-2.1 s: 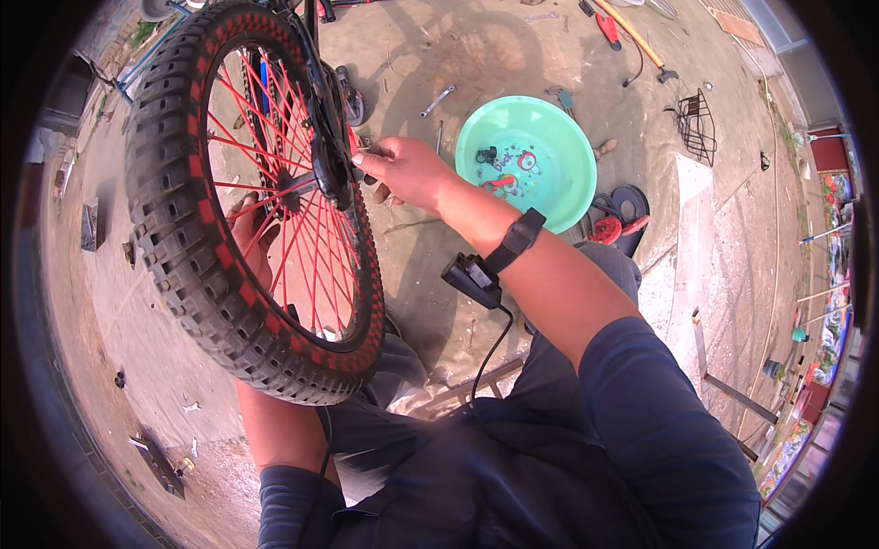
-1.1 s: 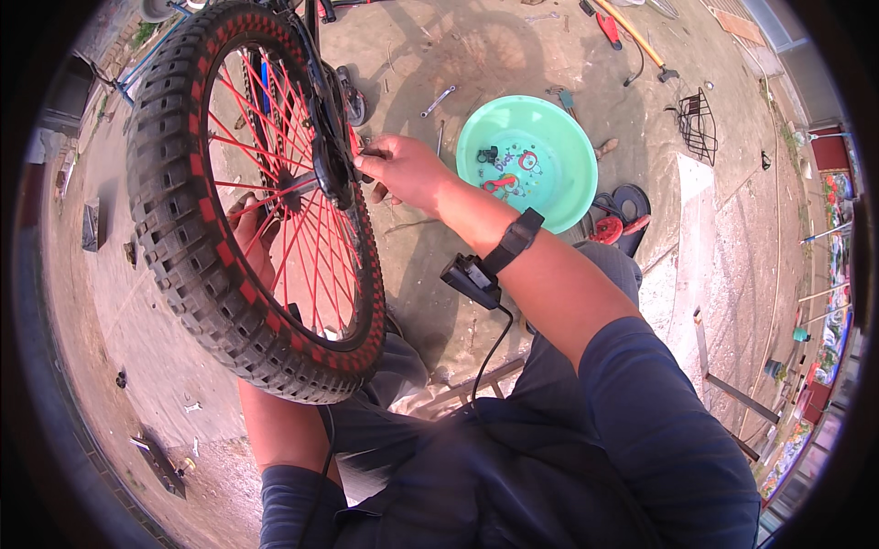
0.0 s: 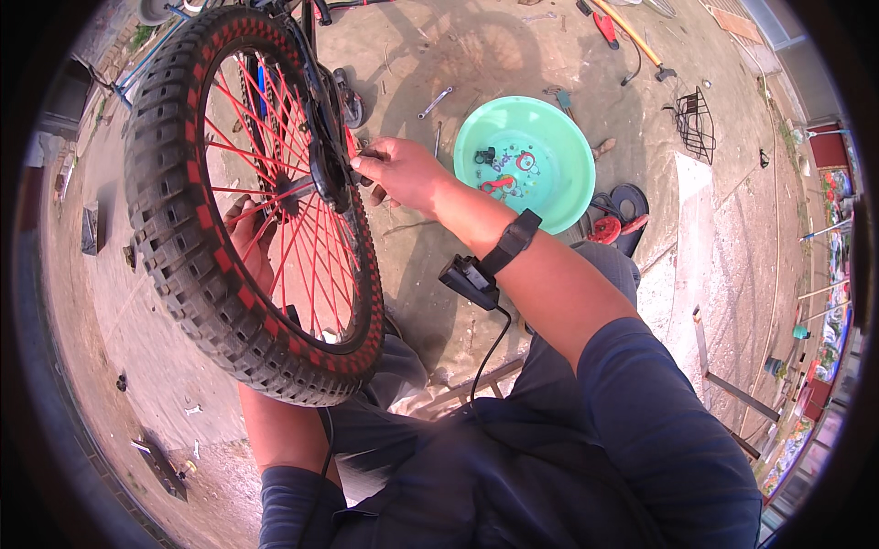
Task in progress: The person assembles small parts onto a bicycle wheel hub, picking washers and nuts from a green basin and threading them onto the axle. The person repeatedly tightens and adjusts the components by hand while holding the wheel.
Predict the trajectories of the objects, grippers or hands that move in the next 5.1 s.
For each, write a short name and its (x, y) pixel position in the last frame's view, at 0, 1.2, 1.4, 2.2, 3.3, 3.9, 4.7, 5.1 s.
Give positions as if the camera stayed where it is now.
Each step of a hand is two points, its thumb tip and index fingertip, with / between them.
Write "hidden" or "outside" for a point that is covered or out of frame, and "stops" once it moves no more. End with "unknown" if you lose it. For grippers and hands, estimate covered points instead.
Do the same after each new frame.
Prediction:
left hand: (246, 206)/(250, 197) (243, 207)/(246, 195) (245, 206)/(247, 196) (246, 209)/(249, 199) (227, 214)/(230, 208) (198, 233)/(203, 224) (210, 233)/(214, 219) (228, 222)/(231, 213)
right hand: (353, 164)/(358, 165) (352, 164)/(358, 167) (352, 164)/(358, 167) (353, 167)/(359, 162) (545, 92)/(538, 98) (578, 110)/(571, 112) (531, 151)/(528, 155) (516, 169)/(516, 172)

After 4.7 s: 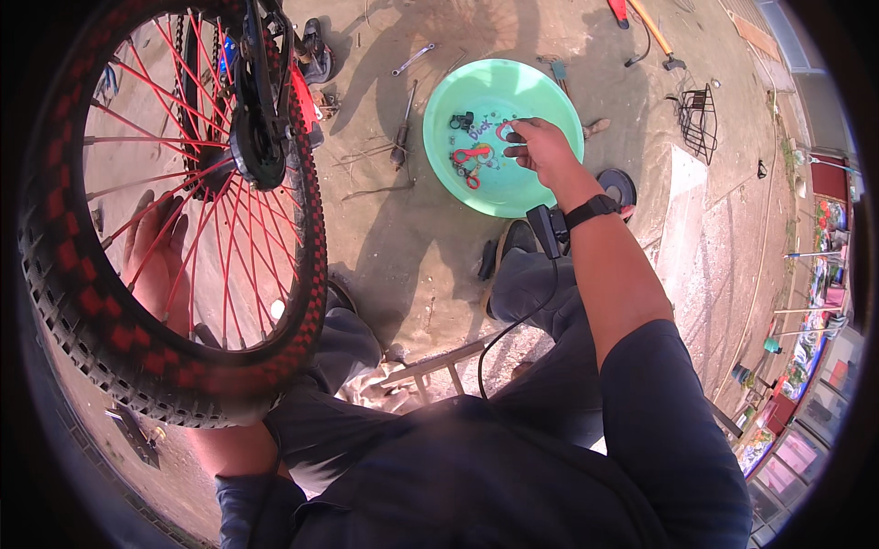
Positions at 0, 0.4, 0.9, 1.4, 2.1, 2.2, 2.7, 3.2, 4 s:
small metal axle nut: hidden hidden hidden (318, 124) (309, 126) (308, 124) (309, 127) (298, 131) (301, 129)
left hand: (146, 210)/(154, 192) (162, 198)/(168, 186) (181, 185)/(192, 173) (186, 181)/(195, 169) (184, 175)/(197, 167) (184, 175)/(197, 168) (185, 176)/(198, 169) (182, 176)/(193, 168) (190, 173)/(200, 168)
right hand: (513, 122)/(509, 125) (494, 140)/(494, 143) (466, 114)/(464, 118) (317, 131)/(316, 110) (307, 128)/(316, 127) (305, 127)/(315, 120) (301, 125)/(313, 126) (293, 125)/(303, 126) (296, 119)/(301, 127)

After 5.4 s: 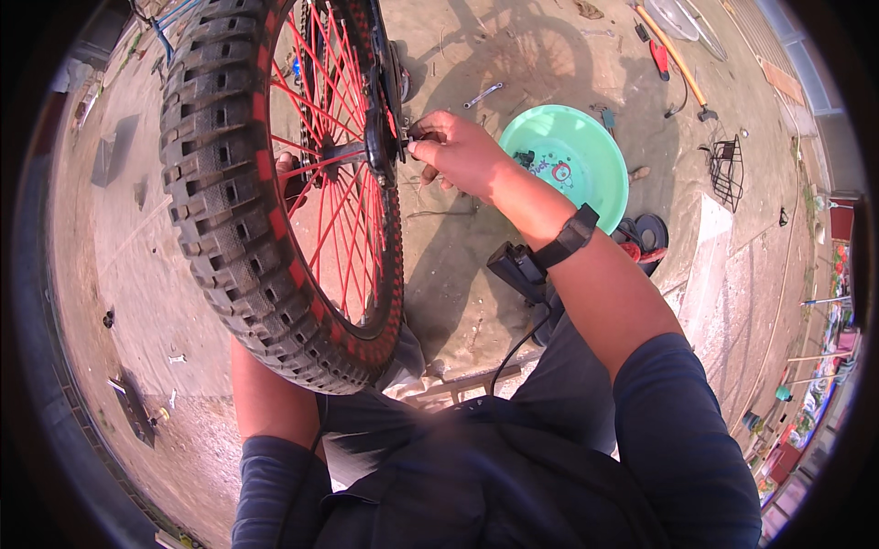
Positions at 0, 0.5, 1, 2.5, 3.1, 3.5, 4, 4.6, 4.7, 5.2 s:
bicycle wheel with red spokes: hidden (318, 165) (395, 137) (431, 120) (430, 120) (415, 124) (433, 117) hidden hidden hidden
small metal axle nut: hidden hidden (231, 170) (303, 155) stops
right hand: (411, 140)/(413, 135) (412, 139)/(417, 140) (436, 129)/(432, 135) (485, 125)/(462, 118) (482, 124)/(457, 118) (445, 142)/(440, 122) (472, 149)/(465, 131) unknown

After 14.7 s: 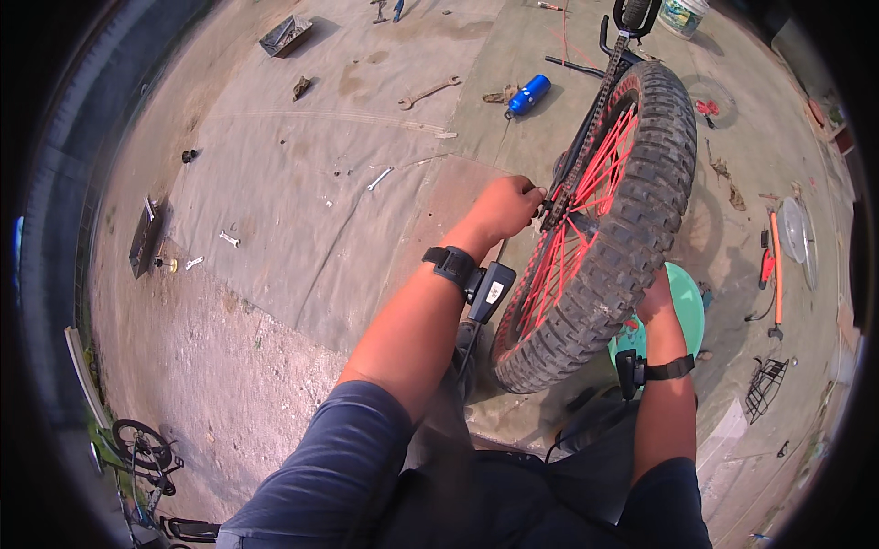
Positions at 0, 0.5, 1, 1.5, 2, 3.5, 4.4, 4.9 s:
bicycle wheel with red spokes: (597, 226) (547, 208) (552, 207) (569, 219) (570, 220) (593, 225) stops
left hand: (544, 194)/(533, 201) (498, 186)/(513, 177) (525, 201)/(529, 189) (530, 192)/(531, 193) (534, 191)/(533, 193) (537, 193)/(534, 189) (538, 195)/(535, 189) (531, 200)/(528, 194)
right hand: (629, 248)/(624, 236) (599, 238)/(596, 236) (602, 242)/(597, 238) (605, 246)/(603, 240) (607, 246)/(603, 243) (616, 249)/(609, 246) stops

